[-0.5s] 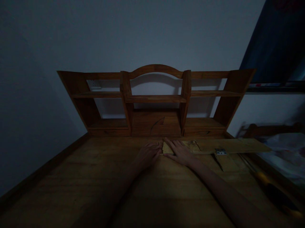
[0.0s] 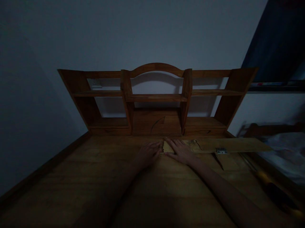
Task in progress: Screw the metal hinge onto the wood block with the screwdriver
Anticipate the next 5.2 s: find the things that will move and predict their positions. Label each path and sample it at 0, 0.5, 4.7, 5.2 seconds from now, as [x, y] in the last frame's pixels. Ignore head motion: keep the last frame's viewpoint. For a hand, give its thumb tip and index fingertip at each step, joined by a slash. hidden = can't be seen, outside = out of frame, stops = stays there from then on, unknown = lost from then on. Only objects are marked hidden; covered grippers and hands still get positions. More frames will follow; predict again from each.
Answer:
left hand: [160, 151]/[164, 147] [161, 152]/[165, 148] [203, 157]/[199, 141] [203, 154]/[198, 140]

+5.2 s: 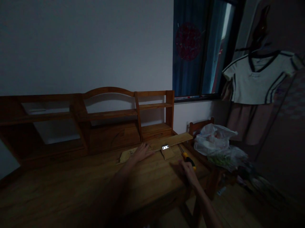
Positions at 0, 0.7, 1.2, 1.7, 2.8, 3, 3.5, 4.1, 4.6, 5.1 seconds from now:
yellow and black screwdriver: [188, 159] [188, 159] [188, 157] [179, 143] [109, 136] [104, 139] [100, 143] stops
long wooden plank: [158, 145] [109, 164] [101, 164] [98, 165] stops
small wood block with metal hinge: [167, 152] [122, 173] [109, 172] [107, 169] stops
left hand: [154, 153]/[151, 143] [103, 172]/[105, 156] [96, 173]/[100, 157] [101, 172]/[110, 160] [106, 173]/[111, 162] [106, 172]/[110, 162] [106, 171]/[109, 166] stops
right hand: [181, 160]/[184, 171] [179, 161]/[184, 172] [188, 161]/[195, 154] [177, 147]/[178, 144] [109, 132]/[110, 126] [104, 136]/[105, 130] [101, 139]/[101, 134] [103, 138]/[105, 132] [102, 137]/[104, 132] [97, 137]/[105, 132]

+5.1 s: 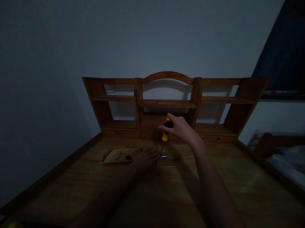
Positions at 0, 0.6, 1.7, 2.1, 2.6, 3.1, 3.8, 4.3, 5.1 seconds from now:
yellow and black screwdriver: [165, 134] [166, 135] [166, 134] [165, 135] [165, 134] [165, 135] [166, 135] [187, 116] [182, 146]
left hand: [157, 161]/[161, 157] [156, 161]/[161, 157] [157, 162]/[160, 157] [157, 162]/[160, 157] [155, 161]/[160, 157] [156, 162]/[160, 158] [158, 176]/[164, 155] [157, 157]/[163, 157] [158, 159]/[163, 157]
right hand: [161, 128]/[167, 124] [163, 127]/[165, 121] [164, 129]/[166, 122] [163, 129]/[165, 122] [165, 129]/[164, 122] [162, 127]/[163, 122] [165, 127]/[164, 122] [195, 112]/[195, 112] [187, 150]/[184, 146]

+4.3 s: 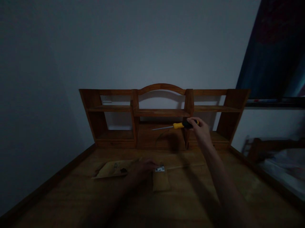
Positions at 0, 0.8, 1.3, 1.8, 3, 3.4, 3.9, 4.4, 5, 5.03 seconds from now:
yellow and black screwdriver: [181, 125] [179, 155] stops
left hand: [153, 168]/[160, 167] [155, 170]/[159, 168] [158, 171]/[158, 168] [158, 168]/[158, 168] [159, 168]/[157, 166] [159, 167]/[157, 168] [155, 171]/[158, 171] [156, 169]/[159, 168] [152, 163]/[155, 162] [151, 163]/[154, 161]
right hand: [189, 121]/[188, 121] [184, 159]/[180, 155] [184, 159]/[179, 156] stops

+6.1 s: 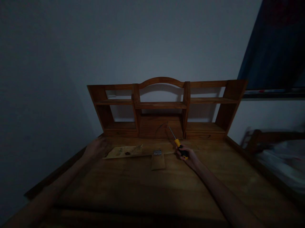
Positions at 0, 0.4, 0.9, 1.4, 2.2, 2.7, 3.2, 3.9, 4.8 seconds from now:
yellow and black screwdriver: [179, 145] [180, 145] [179, 146] [178, 146] [178, 146] [178, 146] [174, 152] [170, 154] [171, 155]
left hand: [114, 140]/[114, 141] [162, 150]/[163, 150] [159, 154]/[163, 155] [161, 154]/[162, 154] [159, 154]/[161, 154] [161, 153]/[161, 153] [164, 152]/[161, 152] [159, 153]/[161, 154] [159, 153]/[161, 153]
right hand: [180, 149]/[178, 147] [181, 146]/[177, 146] [180, 147]/[175, 145] [179, 147]/[176, 146] [179, 147]/[175, 147] [179, 148]/[175, 147] [167, 156]/[170, 155] [162, 162]/[167, 158] [162, 162]/[168, 158]

